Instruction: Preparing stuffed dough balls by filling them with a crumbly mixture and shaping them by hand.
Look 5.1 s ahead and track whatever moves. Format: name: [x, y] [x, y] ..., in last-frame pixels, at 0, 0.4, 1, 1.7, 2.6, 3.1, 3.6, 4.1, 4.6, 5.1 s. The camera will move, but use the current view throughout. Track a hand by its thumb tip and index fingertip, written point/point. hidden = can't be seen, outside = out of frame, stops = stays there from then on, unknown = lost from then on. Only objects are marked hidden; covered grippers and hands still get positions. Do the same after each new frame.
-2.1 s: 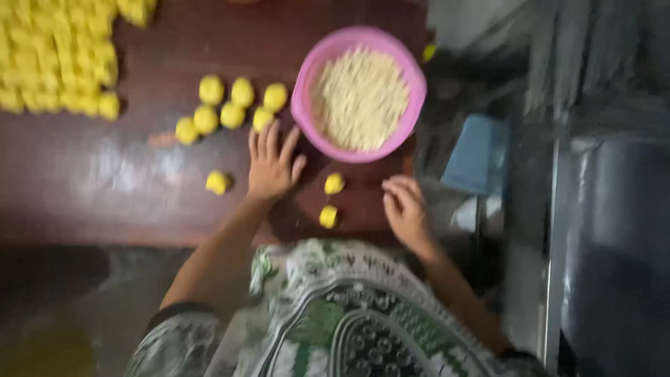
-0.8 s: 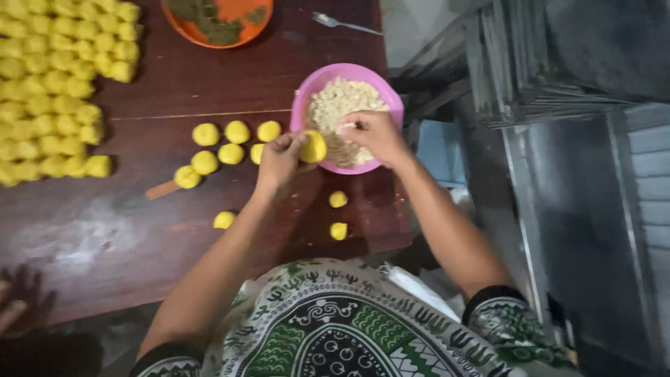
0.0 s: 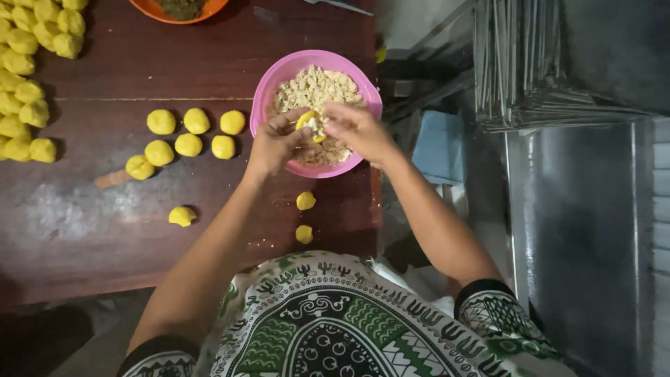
yellow dough ball: [312, 126] [304, 132] [313, 140] [270, 190] [250, 208] [252, 206] [230, 193] [204, 179] stops
yellow dough ball: [182, 216] [182, 216] [182, 216] [182, 216] [182, 216] [182, 216] [182, 216] [214, 228] [208, 232] [201, 235]
left hand: [306, 128]/[307, 111] [300, 128]/[303, 116] [316, 141]/[314, 121] [268, 203]/[261, 176] [249, 215]/[246, 202] [261, 218]/[254, 210] [245, 199]/[235, 173] [218, 234]/[211, 219] [223, 192]/[197, 164] [192, 189]/[178, 174]
right hand: [328, 124]/[328, 100] [322, 134]/[318, 124] [321, 137]/[324, 134] [280, 192]/[273, 176] [261, 207]/[258, 200] [285, 213]/[276, 211] [305, 213]/[301, 208] [308, 209]/[303, 203] [319, 209]/[315, 205] [328, 189]/[325, 183]

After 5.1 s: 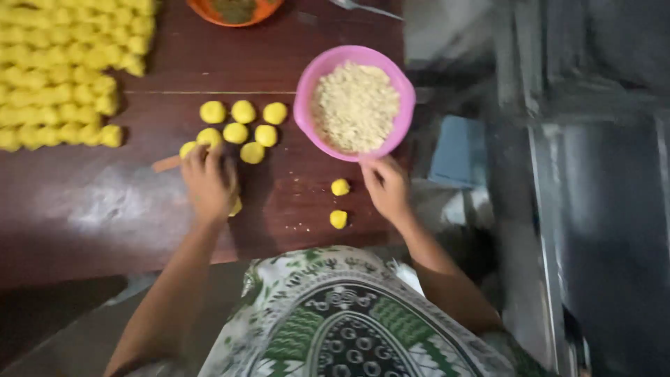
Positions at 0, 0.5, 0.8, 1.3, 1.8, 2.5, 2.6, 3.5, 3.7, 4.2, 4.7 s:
yellow dough ball: [236, 206] [233, 181] [303, 126] [340, 101] [353, 102] [354, 110] [350, 110] [350, 134] [302, 158] [244, 184] [251, 189]
left hand: [230, 161]/[219, 144] [230, 182]/[221, 173] [295, 130]/[302, 117] [335, 101]/[335, 92] [350, 102]/[353, 86] [349, 109]/[352, 96] [347, 110]/[349, 97] [344, 148]/[345, 125] [303, 167]/[299, 152] [247, 191]/[239, 168] [258, 187]/[247, 175]
right hand: [366, 167]/[364, 160] [340, 128]/[336, 124] [354, 123]/[347, 121] [351, 105]/[347, 90] [360, 108]/[356, 106] [361, 111]/[354, 98] [357, 112]/[356, 103] [359, 136]/[350, 123] [310, 162]/[304, 152] [260, 187]/[252, 176] [263, 186]/[263, 183]

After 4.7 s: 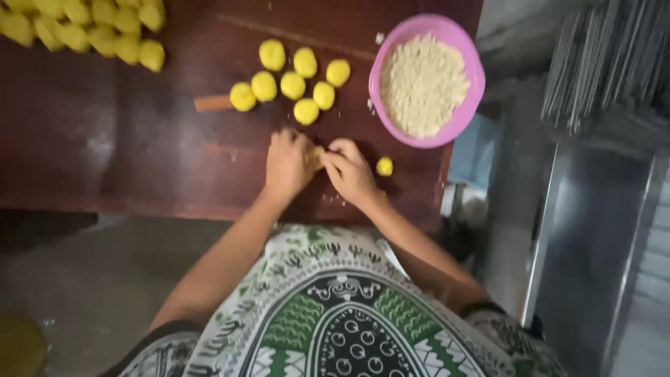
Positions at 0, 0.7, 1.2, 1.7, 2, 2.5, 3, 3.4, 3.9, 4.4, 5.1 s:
yellow dough ball: [315, 157] [274, 121] stops
yellow dough ball: [384, 167] [325, 155] hidden hidden hidden [318, 145] [391, 99] [396, 107] [380, 116] [353, 137] [333, 152]
left hand: [315, 156]/[308, 141] [245, 145]/[236, 122] [356, 134]/[358, 98] [370, 121]/[376, 91] [352, 148]/[357, 126] [326, 146]/[317, 140] [386, 88]/[396, 86] [407, 110]/[412, 91] [397, 115]/[398, 94] [356, 153]/[362, 117] [338, 167]/[344, 139]
right hand: [323, 156]/[324, 154] [329, 164]/[337, 140] [381, 170]/[383, 150] [460, 154]/[469, 141] [404, 115]/[401, 94] [390, 99]/[385, 98] [418, 92]/[420, 80] [420, 110]/[422, 98] [401, 122]/[403, 108] [373, 146]/[371, 126] [346, 161]/[345, 148]

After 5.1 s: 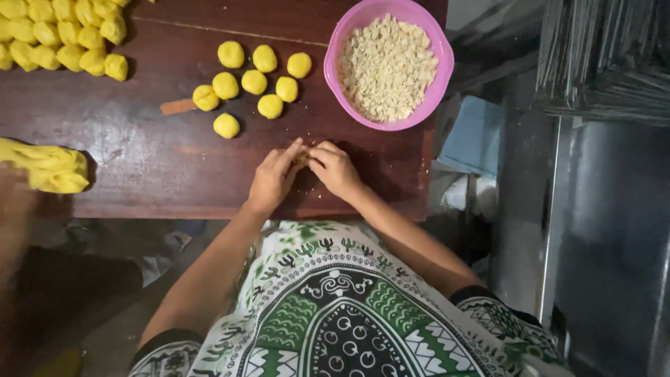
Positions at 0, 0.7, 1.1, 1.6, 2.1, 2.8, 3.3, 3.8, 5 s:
yellow dough ball: [304, 156] [303, 158] [304, 159] [277, 141] [244, 121] stops
yellow dough ball: hidden hidden hidden [343, 200] [282, 158] hidden hidden [287, 168] [383, 73]
left hand: [300, 168]/[300, 140] [295, 166]/[299, 161] [301, 157]/[295, 139] [245, 136]/[245, 116] [244, 132]/[237, 113] [347, 136]/[343, 111] [306, 151]/[306, 129] [289, 164]/[288, 152] [372, 85]/[373, 65]
right hand: [310, 162]/[308, 150] [310, 164]/[309, 163] [311, 162]/[313, 157] [343, 214]/[345, 188] [299, 176]/[295, 148] [413, 183]/[416, 170] [355, 107]/[343, 98] [349, 98]/[345, 94] [400, 77]/[403, 51]

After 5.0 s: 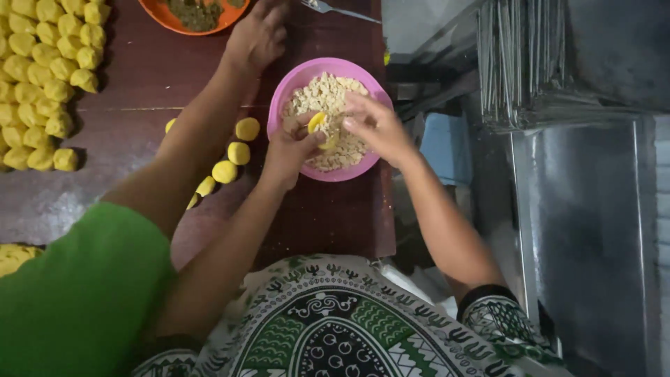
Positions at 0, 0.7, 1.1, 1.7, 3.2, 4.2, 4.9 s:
yellow dough ball: [322, 130] [331, 135] [306, 146] [256, 217] [252, 234] [225, 231] outside
left hand: [320, 134]/[319, 113] [324, 132]/[325, 119] [305, 142]/[302, 128] [281, 212]/[274, 191] [258, 221]/[252, 207] [258, 213]/[243, 198] [134, 368]/[109, 367]
right hand: [344, 123]/[343, 99] [334, 132]/[332, 122] [312, 147]/[311, 136] [292, 201]/[287, 193] [277, 212]/[272, 197] [273, 193]/[273, 165] [165, 261]/[158, 259]

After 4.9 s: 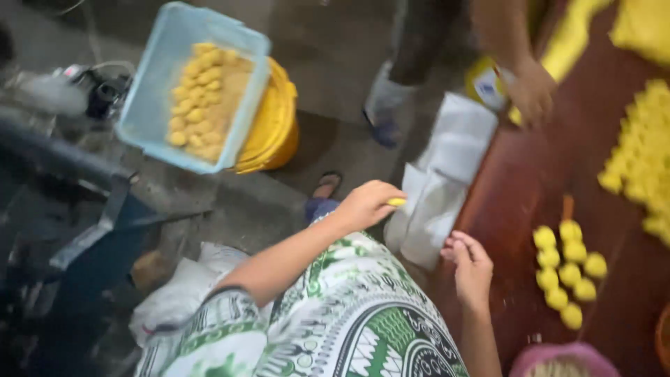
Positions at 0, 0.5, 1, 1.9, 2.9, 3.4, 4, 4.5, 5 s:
yellow dough ball: [548, 279] [548, 279] [548, 279] [548, 279] [548, 279] [496, 214] [396, 171] [392, 178] [275, 133]
yellow dough ball: [544, 238] [544, 238] [544, 238] [544, 238] [419, 167] [351, 128] [294, 108] [250, 92] [250, 92]
yellow dough ball: [549, 258] [549, 258] [549, 258] [549, 258] [553, 212] [368, 119] [234, 65] [266, 101] [266, 101]
yellow dough ball: [396, 201] [205, 150] [240, 58] stops
yellow dough ball: [556, 298] [556, 298] [556, 298] [556, 298] [534, 252] [494, 239] [414, 199] [412, 202] [362, 185]
left hand: [396, 212]/[407, 199] [217, 157]/[211, 145] [246, 117]/[242, 90] [405, 204]/[412, 200] [524, 218]/[523, 204] [367, 133]/[360, 122] [245, 73]/[242, 81] [295, 106]/[296, 103] [277, 136]/[263, 130]
right hand: [461, 241]/[457, 232] [365, 206]/[361, 200] [373, 248]/[373, 243] [492, 268]/[496, 263] [533, 237]/[537, 239] [502, 219]/[509, 215] [406, 178]/[410, 169] [400, 189]/[403, 177] [357, 173]/[356, 178]

